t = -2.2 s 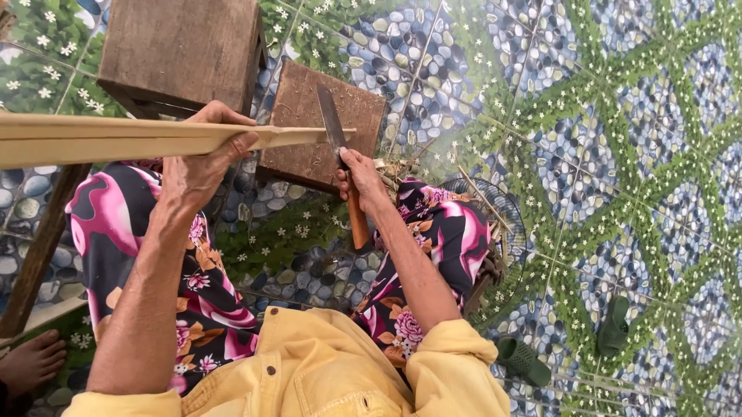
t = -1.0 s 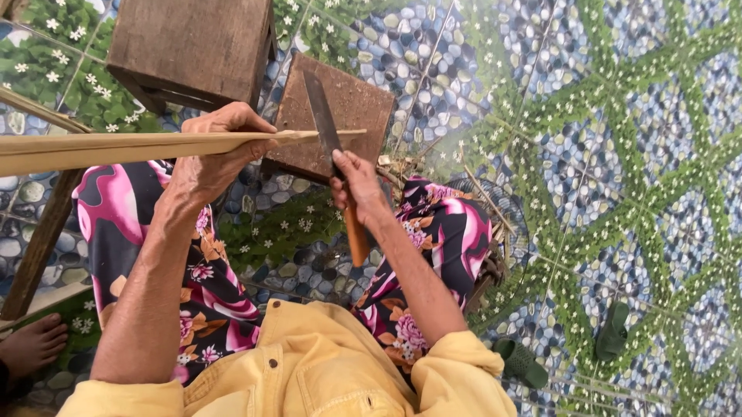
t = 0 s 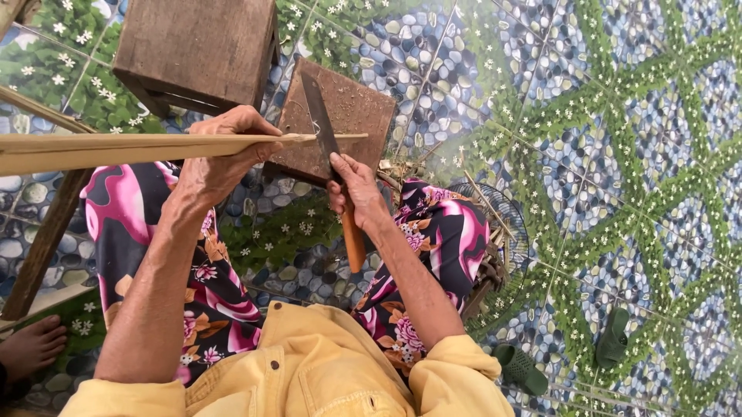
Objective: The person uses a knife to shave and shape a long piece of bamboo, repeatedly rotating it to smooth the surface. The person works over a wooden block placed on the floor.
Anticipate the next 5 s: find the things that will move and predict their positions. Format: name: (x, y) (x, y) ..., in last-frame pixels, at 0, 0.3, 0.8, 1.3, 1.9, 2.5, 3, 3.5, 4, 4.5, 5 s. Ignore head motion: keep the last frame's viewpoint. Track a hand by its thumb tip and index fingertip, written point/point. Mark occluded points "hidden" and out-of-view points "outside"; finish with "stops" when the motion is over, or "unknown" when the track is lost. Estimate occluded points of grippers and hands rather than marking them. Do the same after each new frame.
long split bamboo strip: (174, 146) (171, 149) (183, 137) (204, 143) (188, 139) (179, 143) (159, 135) (174, 135) (173, 135) (173, 138) (183, 142)
knife with orange wooden handle: (335, 169) (332, 168) (331, 167) (334, 158) (328, 162) (342, 158) (362, 167) (357, 172) (334, 172) (335, 168) (329, 170)
left hand: (284, 143)/(279, 133) (284, 145)/(282, 134) (290, 137)/(289, 129) (296, 133)/(292, 130) (285, 127)/(283, 124) (276, 149)/(269, 120) (242, 140)/(241, 115) (241, 136)/(243, 116) (240, 135)/(243, 116) (245, 136)/(250, 118) (250, 138)/(257, 122)
right hand: (333, 155)/(335, 168) (329, 154)/(331, 167) (324, 145)/(328, 159) (328, 134)/(330, 150) (320, 141)/(324, 154) (337, 143)/(338, 151) (361, 152)/(360, 158) (354, 156)/(355, 166) (330, 158)/(329, 167) (333, 155)/(331, 161) (326, 158)/(325, 169)

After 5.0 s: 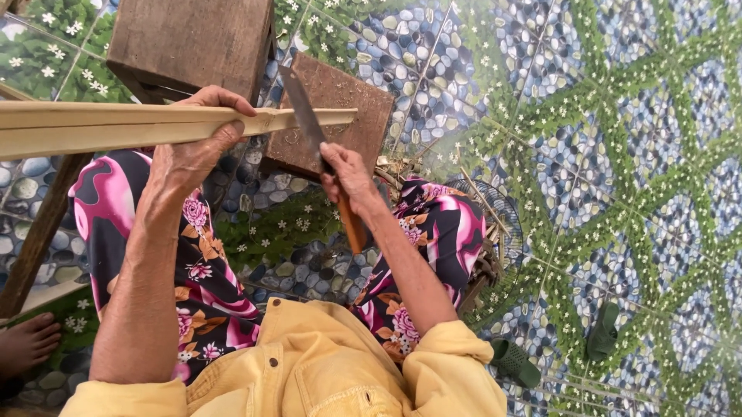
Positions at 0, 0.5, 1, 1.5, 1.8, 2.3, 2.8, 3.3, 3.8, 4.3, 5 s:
long split bamboo strip: (174, 124) (168, 126) (167, 118) (183, 106) (180, 105) (183, 103) (179, 103) (169, 102) (161, 110) (170, 110) (184, 118)
knife with orange wooden handle: (325, 159) (335, 155) (346, 158) (353, 167) (347, 166) (326, 165) (326, 161) (310, 157) (328, 150) (312, 129) (349, 135)
left hand: (243, 122)/(250, 105) (248, 128)/(251, 107) (259, 133)/(233, 119) (225, 98)/(197, 110) (222, 93)/(200, 110) (220, 89)/(198, 109) (226, 92)/(203, 109) (226, 92)/(204, 106) (235, 92)/(225, 78) (244, 104)/(225, 88) (256, 117)/(242, 99)
right hand: (322, 146)/(320, 158) (335, 138)/(335, 150) (343, 140)/(345, 153) (350, 151)/(352, 160) (344, 150)/(348, 162) (321, 153)/(319, 165) (323, 149)/(319, 160) (306, 150)/(308, 165) (324, 145)/(324, 146) (321, 149)/(312, 120) (347, 161)/(343, 147)

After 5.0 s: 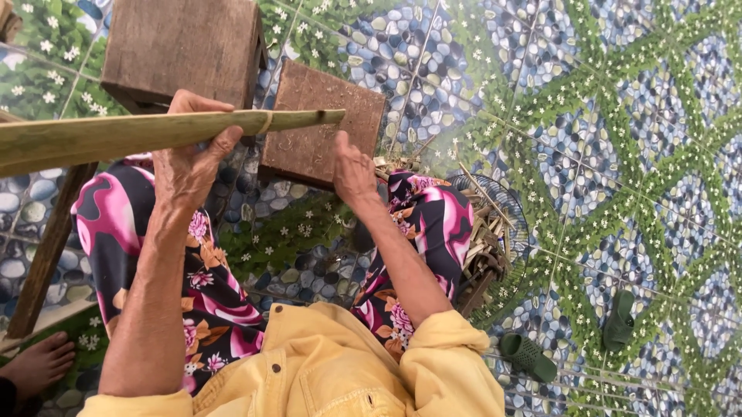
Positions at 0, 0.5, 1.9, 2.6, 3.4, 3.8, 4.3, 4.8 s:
long split bamboo strip: (174, 130) (185, 136) (201, 127) (188, 124) (179, 131) (177, 130) (172, 125) (185, 126)
knife with orange wooden handle: (342, 137) (353, 146) (361, 173) (335, 168) (326, 161) (321, 158) (320, 160) (347, 163)
left hand: (244, 124)/(229, 107) (247, 132)/(235, 116) (237, 131)/(229, 114) (245, 129)/(237, 108) (255, 131)/(248, 108) (257, 129)/(249, 106) (248, 124)/(238, 97) (239, 136)/(216, 107)
right hand: (341, 162)/(336, 149) (356, 172)/(354, 151) (359, 160)/(358, 164) (334, 154)/(334, 159) (325, 150)/(325, 154) (322, 146)/(320, 150) (320, 148)/(318, 157) (343, 152)/(345, 158)

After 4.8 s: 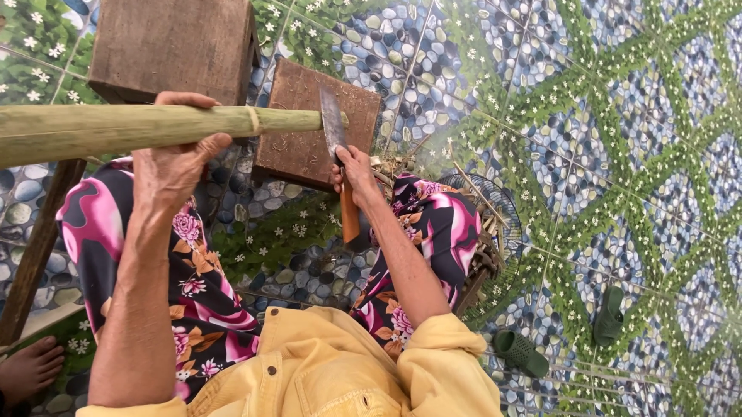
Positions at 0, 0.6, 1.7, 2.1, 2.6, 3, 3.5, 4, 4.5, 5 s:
long split bamboo strip: (172, 124) (172, 121) (164, 126) (157, 126) (153, 125) (149, 133) (144, 138) (146, 129) (132, 131) (133, 117)
knife with orange wooden handle: (340, 161) (319, 162) (300, 165) (299, 160) (298, 167) (289, 167) (314, 158) (318, 149) stops
left hand: (229, 134)/(205, 104) (218, 124)/(194, 103) (226, 121)/(203, 101) (230, 122)/(203, 101) (228, 118)/(200, 104) (236, 125)/(214, 102) (246, 138)/(229, 110) (236, 130)/(218, 104) (230, 122)/(220, 103) (233, 123)/(226, 104)
right hand: (336, 150)/(338, 156) (317, 152)/(311, 155) (296, 155)/(297, 161) (297, 150)/(297, 151) (293, 157)/(294, 161) (286, 158)/(284, 162) (306, 142)/(316, 136) (312, 141)/(315, 135) (315, 139)/(319, 135) (309, 138)/(307, 133)

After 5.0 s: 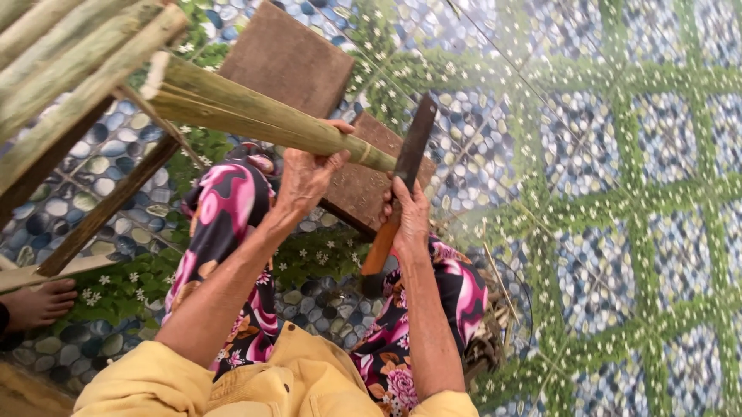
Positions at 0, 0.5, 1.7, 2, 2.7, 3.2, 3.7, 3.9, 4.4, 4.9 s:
long split bamboo strip: (278, 123) (286, 127) (290, 124) (326, 124) (269, 112) (263, 121) (275, 132) (285, 134) (290, 145) (289, 143)
knife with orange wooden handle: (401, 188) (398, 190) (406, 174) (390, 168) (376, 171) (371, 175) (369, 157) (338, 150) (327, 145) (318, 145)
left hand: (348, 150)/(349, 135) (348, 151)/(343, 142) (286, 118)/(285, 103) (281, 117)/(267, 86) (284, 122)/(276, 89) (262, 114)/(238, 137) (252, 121)/(285, 110) (251, 128)/(297, 113) (265, 128)/(299, 131) (272, 126)/(300, 129)
right hand: (394, 180)/(392, 174) (393, 181)/(395, 177) (401, 163)/(405, 151) (390, 158)/(389, 144) (369, 166)/(364, 157) (362, 169)/(362, 165) (354, 163)/(361, 150) (312, 158)/(321, 147) (301, 146)/(318, 146) (295, 148)/(303, 145)

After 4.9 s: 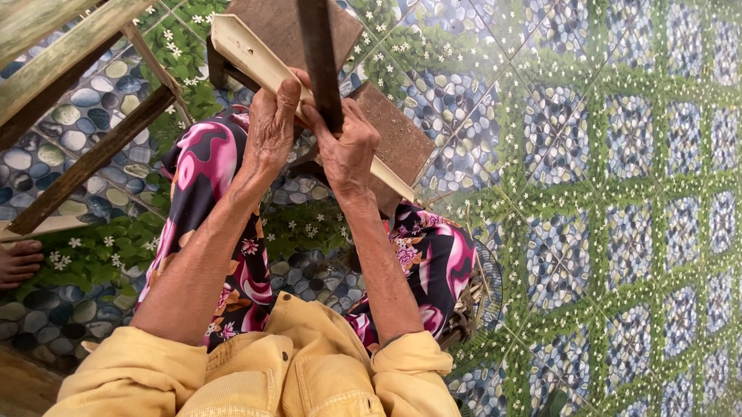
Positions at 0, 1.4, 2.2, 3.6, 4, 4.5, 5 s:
long split bamboo strip: (301, 104) (283, 91) (282, 87) (277, 113) (286, 119) (285, 126) (304, 84)
knife with orange wooden handle: (329, 110) (328, 106) (330, 89) (392, 162) (374, 175) (398, 173) (393, 160)
left hand: (291, 82)/(313, 90) (251, 66)/(276, 68) (252, 59)/(284, 59) (347, 123)/(348, 119) (348, 117)/(347, 113) (356, 136)/(354, 126) (372, 146)/(360, 146)
right hand: (305, 110)/(312, 109) (301, 110)/(307, 99) (309, 95)/(317, 103) (383, 173)/(384, 165) (368, 189)/(373, 166) (393, 173)/(390, 167) (363, 163)/(375, 157)

